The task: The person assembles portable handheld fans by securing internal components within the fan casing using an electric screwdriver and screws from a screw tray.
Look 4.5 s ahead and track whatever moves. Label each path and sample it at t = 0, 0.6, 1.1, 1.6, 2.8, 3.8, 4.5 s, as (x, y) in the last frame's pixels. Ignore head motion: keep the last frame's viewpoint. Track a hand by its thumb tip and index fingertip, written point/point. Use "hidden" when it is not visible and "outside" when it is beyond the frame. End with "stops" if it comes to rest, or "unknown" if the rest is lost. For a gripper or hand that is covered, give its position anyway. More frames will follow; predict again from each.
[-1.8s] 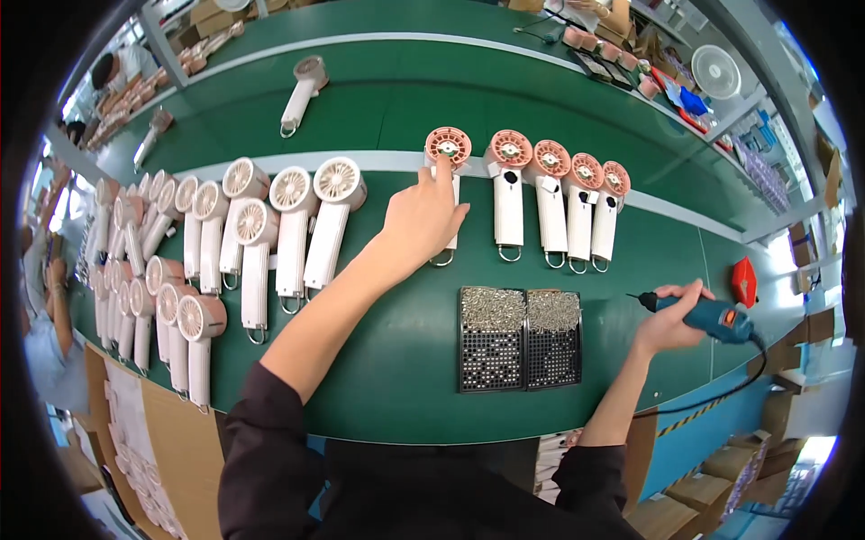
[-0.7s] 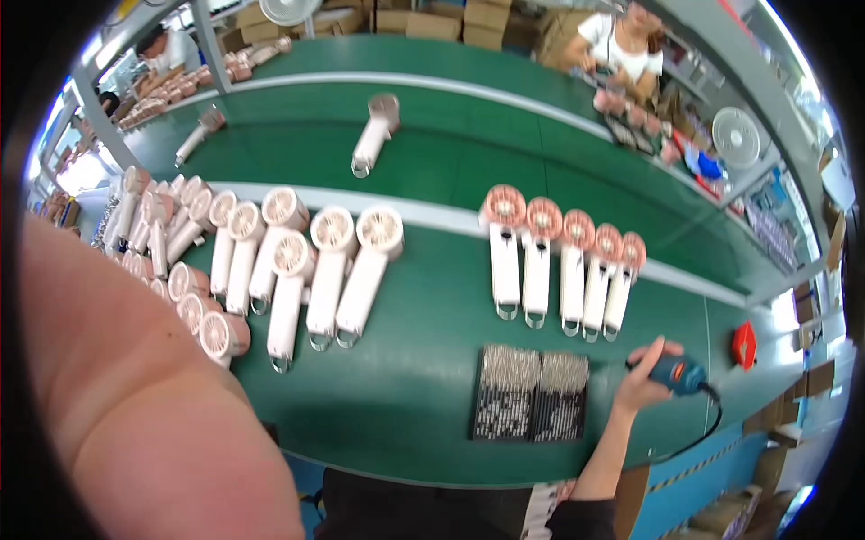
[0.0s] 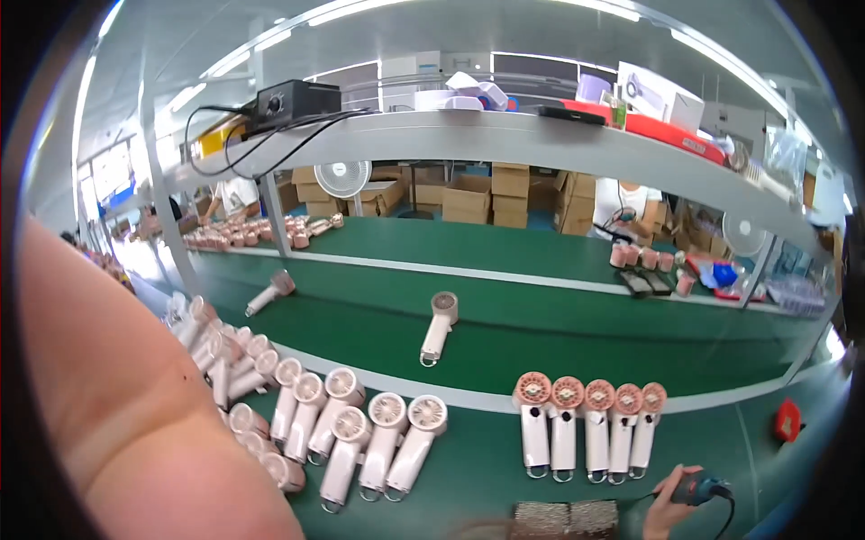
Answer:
teal electric screwdriver: (693, 489) (680, 488) (689, 483) (689, 491) (694, 496) (723, 491) outside
white and pink handheld fan: (439, 327) (439, 327) (439, 327) (439, 327) (439, 327) (483, 319) (456, 490)
left hand: (292, 223)/(232, 107) (262, 387)/(221, 278) outside outside (355, 422)/(368, 364) (495, 334)/(487, 335) (473, 520)/(468, 501)
right hand: (679, 468)/(681, 470) (667, 469)/(672, 471) (673, 466)/(675, 469) (672, 469)/(679, 471) (678, 471)/(686, 472) (710, 474)/(720, 461) (559, 537)/(584, 517)

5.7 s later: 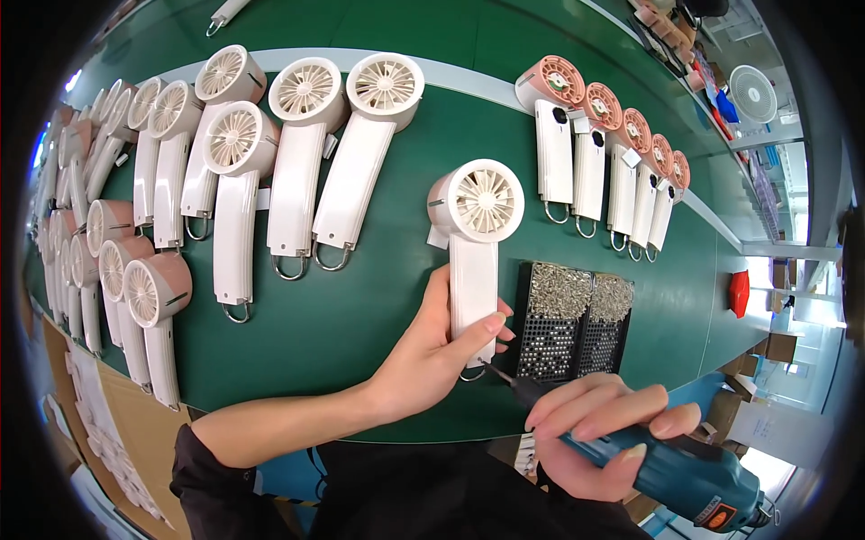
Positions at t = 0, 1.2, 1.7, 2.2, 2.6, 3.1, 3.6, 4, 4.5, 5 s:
teal electric screwdriver: (655, 466) (699, 409) (687, 401) (693, 461) (656, 470) (630, 481) (707, 428) (693, 401) (690, 391) (687, 377)
white and pink handheld fan: (474, 263) (442, 320) (430, 365) (447, 363) (445, 363) (465, 353) (434, 353) (428, 358) (427, 356) (446, 351)
left hand: (498, 317)/(483, 273) (423, 367)/(411, 314) (394, 401)/(408, 357) (398, 401)/(464, 365) (396, 404)/(457, 362) (415, 403)/(468, 357) (391, 395)/(455, 358) (406, 402)/(440, 367) (394, 397)/(445, 363) (401, 398)/(457, 354)
right hand: (620, 462)/(661, 416) (673, 378)/(692, 354) (636, 360)/(663, 339) (688, 465)/(716, 409) (589, 454)/(632, 406) (547, 465)/(583, 415) (690, 400)/(708, 370) (638, 359)/(663, 342) (636, 345)/(655, 332) (660, 337)/(677, 326)

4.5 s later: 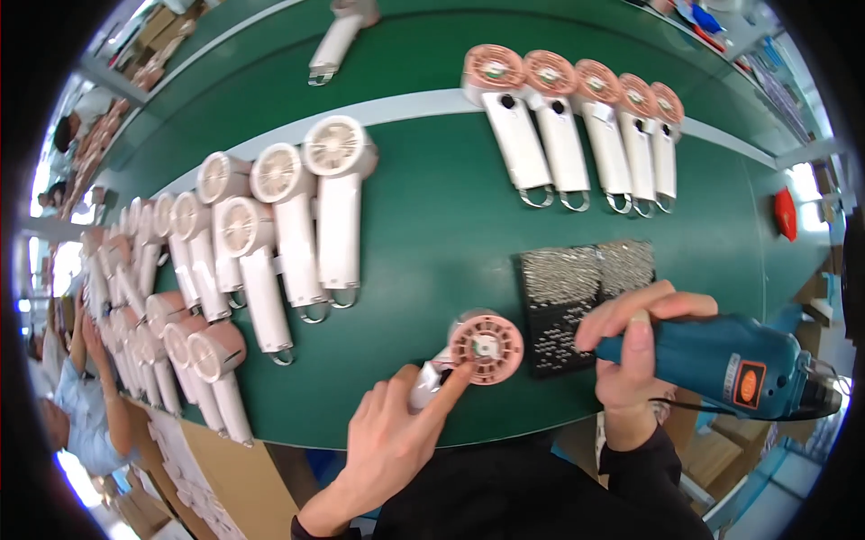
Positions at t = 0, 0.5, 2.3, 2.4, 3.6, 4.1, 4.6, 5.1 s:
teal electric screwdriver: (710, 362) (713, 343) (659, 529) (664, 526) outside (731, 465) (804, 342) (770, 303)
white and pink handheld fan: (454, 364) (473, 358) (450, 387) (450, 388) (441, 396) (457, 386) stops
white and pink handheld fan: (341, 35) (341, 35) (341, 35) (341, 35) (341, 35) (341, 35) (341, 35) outside
left hand: (430, 405)/(464, 368) (438, 405)/(472, 358) (514, 410)/(511, 383) (516, 410)/(513, 383) (530, 425)/(529, 399) (459, 409)/(445, 374) (528, 41)/(497, 21) outside
right hand: (634, 320)/(656, 300) (669, 303)/(689, 285) (674, 526)/(707, 490) (679, 523)/(708, 486) (656, 531)/(700, 482) (713, 469)/(744, 379) (807, 334)/(804, 287) (794, 311)/(784, 264)

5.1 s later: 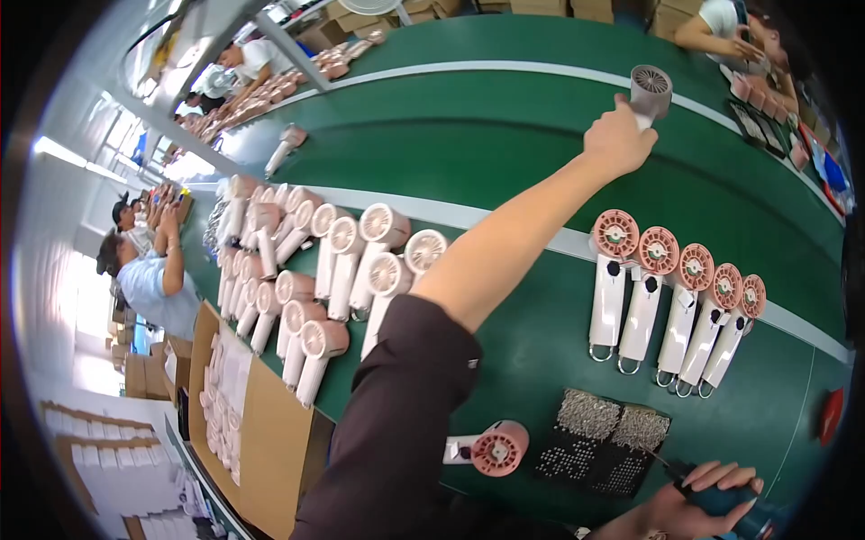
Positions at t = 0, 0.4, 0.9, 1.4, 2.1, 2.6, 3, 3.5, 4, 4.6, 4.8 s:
teal electric screwdriver: (727, 502) outside outside outside outside (530, 532) (507, 514) (480, 483) (455, 495) (612, 529) (626, 519)
white and pink handheld fan: (473, 450) (473, 450) (473, 450) (479, 442) (490, 449) (491, 453) (496, 456) (504, 459) (515, 460) (492, 451) (486, 447)
white and pink handheld fan: (643, 111) (522, 285) (509, 308) (495, 330) stops
left hand: (645, 142)/(616, 113) (521, 315)/(499, 270) (469, 438)/(473, 428) (430, 494)/(432, 473) (449, 458)/(488, 450) stops
right hand: (745, 518)/(757, 475) outside/(721, 530) outside outside outside outside/(551, 536) outside/(534, 515) (467, 500)/(506, 472) (446, 482)/(482, 472) (616, 532)/(657, 509) (625, 510)/(665, 491)

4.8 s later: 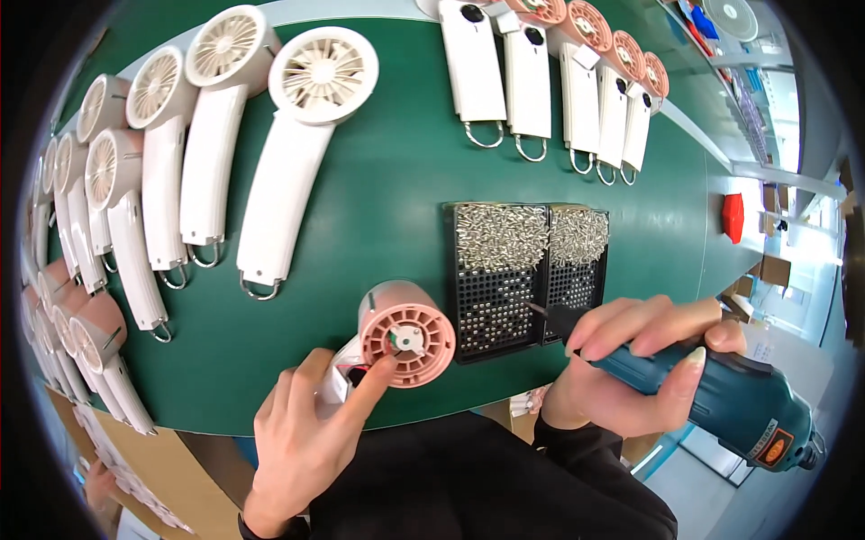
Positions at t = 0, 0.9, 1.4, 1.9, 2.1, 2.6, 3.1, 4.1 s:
teal electric screwdriver: (703, 385) (716, 350) (704, 429) (603, 521) (605, 519) (642, 513) (655, 444) (732, 357)
white and pink handheld fan: (372, 351) (353, 354) (379, 343) (389, 347) (391, 346) (385, 351) (385, 348) (674, 131)
left hand: (345, 400)/(386, 362) (342, 393)/(361, 350) (348, 397)/(391, 352) (357, 395)/(405, 348) (359, 395)/(406, 349) (342, 407)/(384, 363) (344, 395)/(390, 354) (644, 169)/(687, 134)
right hand: (700, 374)/(730, 323) (712, 318)/(724, 302) (732, 467)/(761, 399) outside/(689, 510) (567, 525)/(666, 436) (524, 463)/(622, 386) (539, 410)/(598, 342) (745, 323)/(754, 318)

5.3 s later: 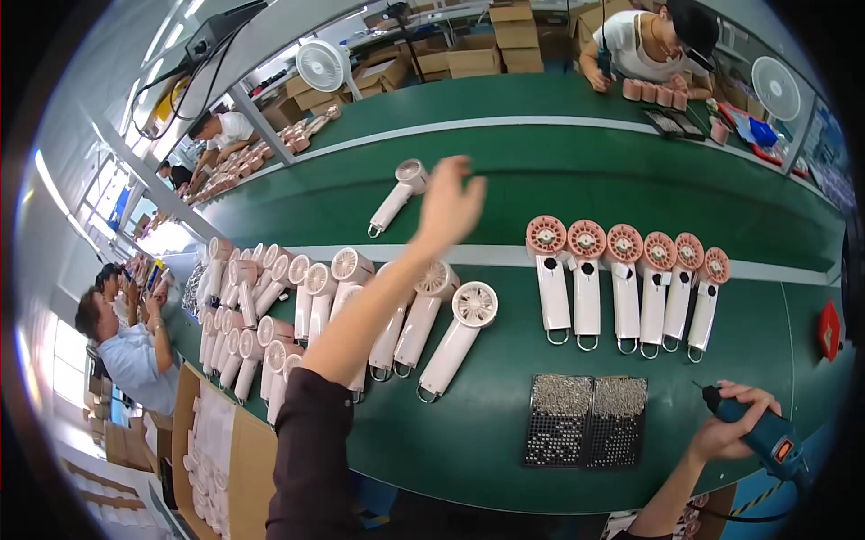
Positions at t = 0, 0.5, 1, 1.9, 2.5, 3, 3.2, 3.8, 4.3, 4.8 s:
teal electric screwdriver: (760, 429) (759, 410) (723, 405) (673, 387) (703, 400) (704, 408) (701, 406) stops
white and pink handheld fan: (397, 197) (400, 175) (216, 357) (245, 396) (248, 382) stops
left hand: (474, 183)/(459, 165) (402, 197)/(380, 188) (233, 384)/(217, 371) (257, 421)/(249, 408) (257, 405)/(245, 387) (260, 403)/(243, 389) (272, 394)/(261, 387) (275, 394)/(266, 387) (323, 410)/(284, 382) (324, 409)/(285, 381)
right hand: (760, 395)/(762, 391) (751, 379)/(757, 376) (757, 381)/(720, 387) (719, 358)/(684, 365) (750, 391)/(723, 380) (741, 396)/(712, 386) (739, 397)/(711, 385) (733, 393)/(710, 386) (742, 402)/(713, 390) (745, 410)/(723, 396)

